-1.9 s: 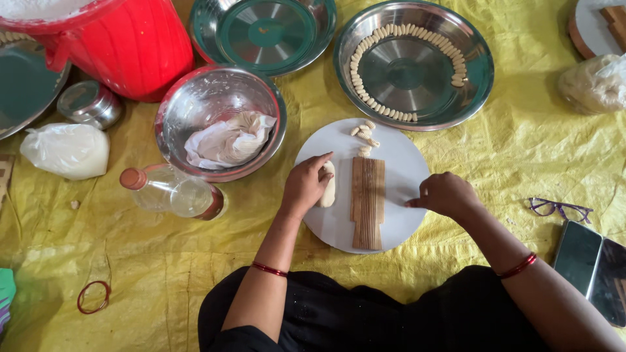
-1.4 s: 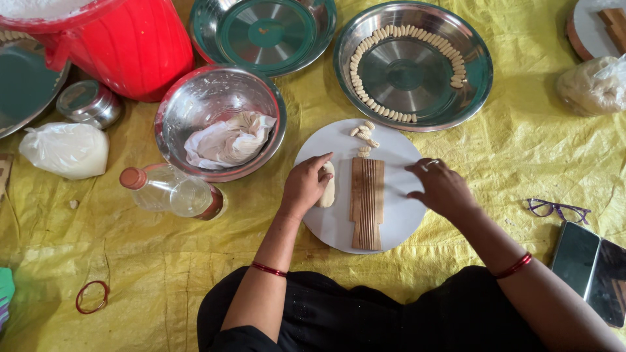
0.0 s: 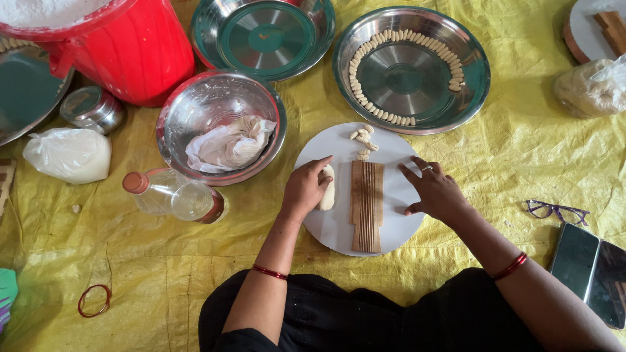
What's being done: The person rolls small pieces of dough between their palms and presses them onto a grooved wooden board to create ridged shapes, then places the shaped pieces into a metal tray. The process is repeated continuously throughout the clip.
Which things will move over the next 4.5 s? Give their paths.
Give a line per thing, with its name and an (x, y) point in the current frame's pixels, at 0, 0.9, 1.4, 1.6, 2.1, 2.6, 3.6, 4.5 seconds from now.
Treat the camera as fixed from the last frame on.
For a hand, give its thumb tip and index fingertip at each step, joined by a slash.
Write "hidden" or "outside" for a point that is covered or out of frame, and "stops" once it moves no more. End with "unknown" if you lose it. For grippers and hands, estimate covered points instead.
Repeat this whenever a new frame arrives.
left hand: (331, 179)/(331, 157) (331, 180)/(330, 157) (330, 181)/(330, 159) (330, 180)/(330, 158) (330, 181)/(330, 159) (329, 181)/(329, 159) (342, 183)/(347, 165) (325, 173)/(332, 163)
right hand: (407, 218)/(401, 165) (405, 218)/(400, 164) (405, 218)/(400, 165) (406, 219)/(400, 165) (406, 220)/(400, 166) (406, 219)/(399, 165) (374, 152)/(375, 145) (370, 157)/(371, 147)

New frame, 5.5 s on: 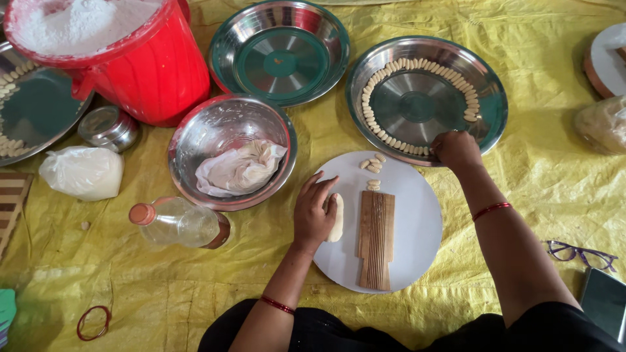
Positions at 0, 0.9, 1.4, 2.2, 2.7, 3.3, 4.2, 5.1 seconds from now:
small ridged dough piece: (380, 157) (380, 157) (379, 155) (407, 169) (406, 171) hidden hidden hidden
right hand: (437, 147)/(434, 146) (416, 142)/(411, 143) (382, 160)/(377, 154) (418, 157)/(418, 156) (402, 169)/(405, 167) (446, 146)/(445, 142) (412, 145)/(408, 145) (386, 161)/(386, 155)

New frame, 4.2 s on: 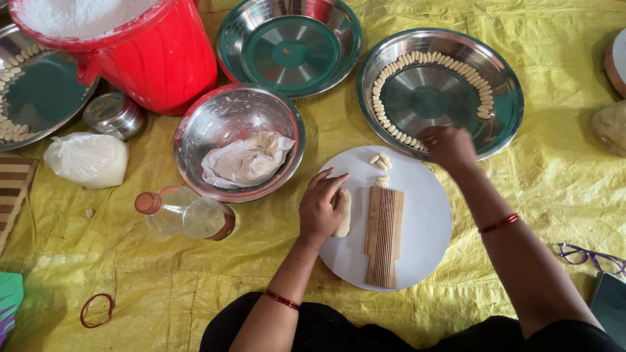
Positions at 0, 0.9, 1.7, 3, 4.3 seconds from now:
small ridged dough piece: (385, 159) (395, 154) (454, 147) (453, 145) (481, 159)
left hand: (340, 189)/(346, 176) (339, 190)/(345, 176) (339, 188)/(345, 175) (338, 189)/(345, 175) (364, 224)/(339, 191)
right hand: (425, 140)/(420, 140) (396, 156)/(397, 149) (454, 140)/(469, 132) (455, 139)/(455, 139) (543, 279)/(531, 272)

